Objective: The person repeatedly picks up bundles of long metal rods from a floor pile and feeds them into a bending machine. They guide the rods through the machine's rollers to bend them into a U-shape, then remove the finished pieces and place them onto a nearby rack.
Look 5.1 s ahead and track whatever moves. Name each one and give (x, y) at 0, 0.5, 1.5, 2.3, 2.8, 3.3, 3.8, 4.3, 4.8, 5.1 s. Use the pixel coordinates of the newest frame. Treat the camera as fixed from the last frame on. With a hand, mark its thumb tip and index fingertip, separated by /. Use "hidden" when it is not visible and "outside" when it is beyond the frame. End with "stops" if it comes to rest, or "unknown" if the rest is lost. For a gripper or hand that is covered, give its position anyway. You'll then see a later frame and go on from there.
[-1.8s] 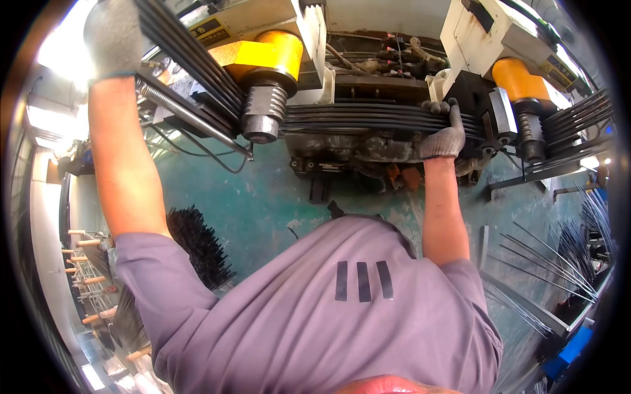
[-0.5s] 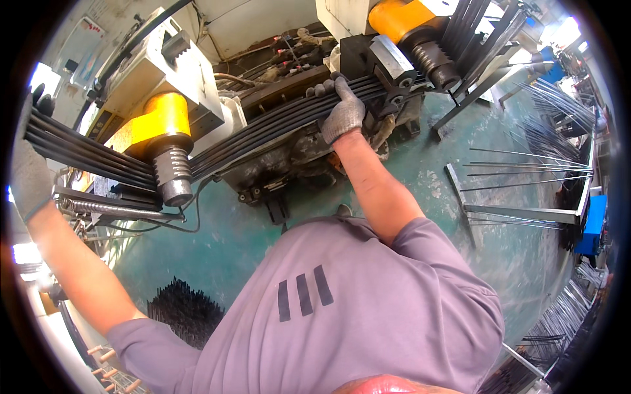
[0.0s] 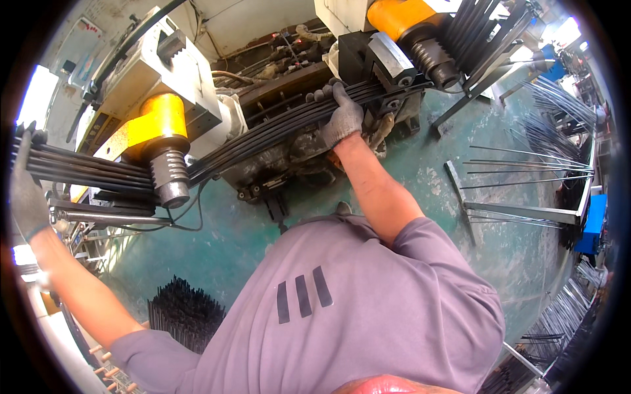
bundle of black metal rods: (286, 123) (291, 124) (296, 126) (518, 252) (562, 237) (584, 199) hidden hidden hidden hidden
left hand: (30, 145)/(37, 131) (35, 162)/(41, 146) (38, 203)/(34, 169) (337, 262)/(347, 261) (451, 261)/(449, 260) (488, 248)/(483, 244) (472, 274)/(468, 270) (367, 337)/(361, 334) (297, 360)/(295, 357) (273, 361)/(273, 357)
right hand: (336, 84)/(334, 83) (336, 91)/(330, 93) (331, 94)/(326, 94) (537, 234)/(532, 233) (568, 224)/(566, 228) (583, 204)/(584, 207) (504, 230)/(504, 230) (452, 230)/(452, 228) (295, 269)/(293, 256) (208, 338)/(196, 326)

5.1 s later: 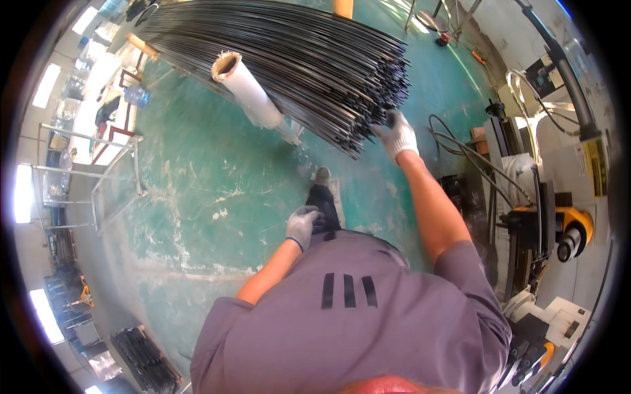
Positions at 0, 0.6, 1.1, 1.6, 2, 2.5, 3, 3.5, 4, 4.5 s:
bundle of black metal rods: hidden hidden hidden (267, 52) (262, 48) (280, 60) (318, 114) (413, 185) (515, 249) (545, 254)
left hand: (315, 209)/(316, 205) (249, 132)/(250, 132) (272, 120)/(275, 120) (287, 123)/(289, 122) (287, 114)/(290, 114) (288, 71)/(296, 74) (290, 81)/(292, 85) (345, 41)/(353, 42) (531, 119)/(536, 122) (548, 138)/(547, 149)
right hand: (375, 130)/(392, 117) (312, 83)/(334, 67) (314, 81)/(326, 78) (311, 75)/(315, 76) (305, 64)/(308, 71) (380, 130)/(397, 134) (420, 211)/(425, 213) (461, 316)/(463, 316) (493, 319)/(493, 314) (534, 320)/(531, 316)

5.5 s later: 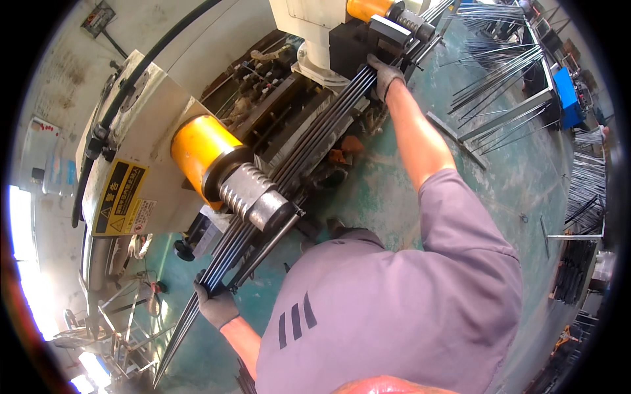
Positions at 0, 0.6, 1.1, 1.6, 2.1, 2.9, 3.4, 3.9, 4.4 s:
bundle of black metal rods: (301, 150) (308, 146) (310, 137) (285, 169) (265, 203) (171, 350) (159, 353) (166, 348) (208, 285)
left hand: (193, 286)/(199, 273) (198, 289)/(204, 278) (192, 289)/(198, 279) (202, 283)/(208, 272) (200, 317)/(203, 295) (171, 373)/(171, 364) (160, 372)/(160, 368) (158, 366)/(156, 362) (158, 366)/(159, 358)
right hand: (370, 55)/(369, 63) (352, 85)/(354, 87) (366, 61)/(365, 68) (337, 97)/(335, 100) (368, 61)/(361, 73) (357, 148)/(366, 137) (380, 227)/(382, 215) (367, 219)/(364, 204) (374, 218)/(375, 226)

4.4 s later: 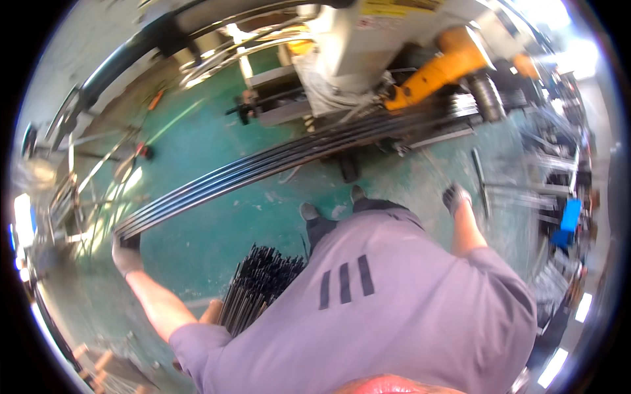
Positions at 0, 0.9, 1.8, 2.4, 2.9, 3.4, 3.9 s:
bundle of black metal rods: (370, 130) (487, 97) (500, 98) (500, 98) (503, 96) (518, 100) (542, 110)
left hand: (114, 232)/(122, 221) (352, 183)/(347, 174) (415, 167)/(408, 163) (381, 156)/(382, 154) (373, 145)/(370, 137) (380, 132)/(361, 130) (493, 76)/(488, 46)
right hand: (454, 181)/(452, 187) (456, 150)/(454, 155) (467, 139)/(467, 144) (488, 124)/(483, 122) (511, 85)/(507, 81) stops

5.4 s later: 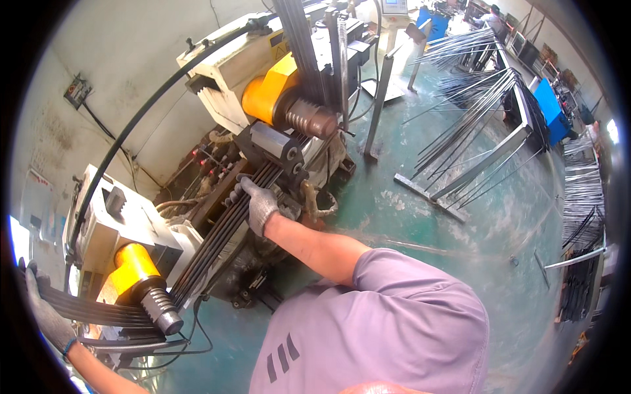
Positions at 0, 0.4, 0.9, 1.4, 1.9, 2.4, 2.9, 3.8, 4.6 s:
bundle of black metal rods: (232, 219) (234, 220) (228, 230) (231, 236) (238, 224) (251, 217) (392, 209) (519, 148) (518, 93)
right hand: (244, 178)/(240, 180) (243, 179)/(239, 179) (246, 183)/(242, 185) (250, 187)/(245, 189) (248, 191)/(246, 194) (253, 191)/(251, 194) (376, 202)/(374, 203) (523, 128)/(522, 133) (497, 145)/(500, 143)

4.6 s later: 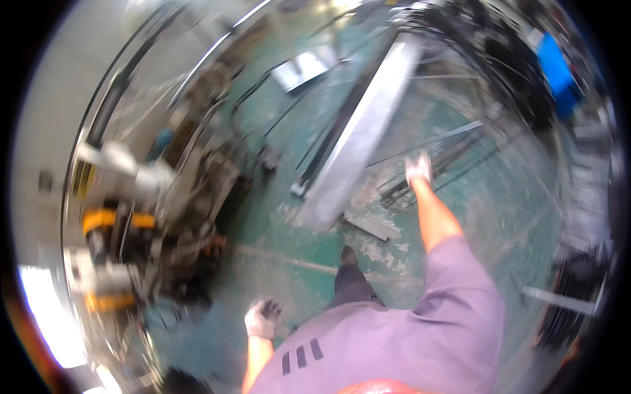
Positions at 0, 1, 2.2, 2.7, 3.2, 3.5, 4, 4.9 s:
left hand: (262, 301)/(261, 296) (272, 385)/(273, 382) outside outside outside outside outside outside
right hand: (406, 161)/(420, 152) (305, 301)/(311, 300) outside outside outside outside (172, 387)/(169, 382) (158, 337)/(157, 337)

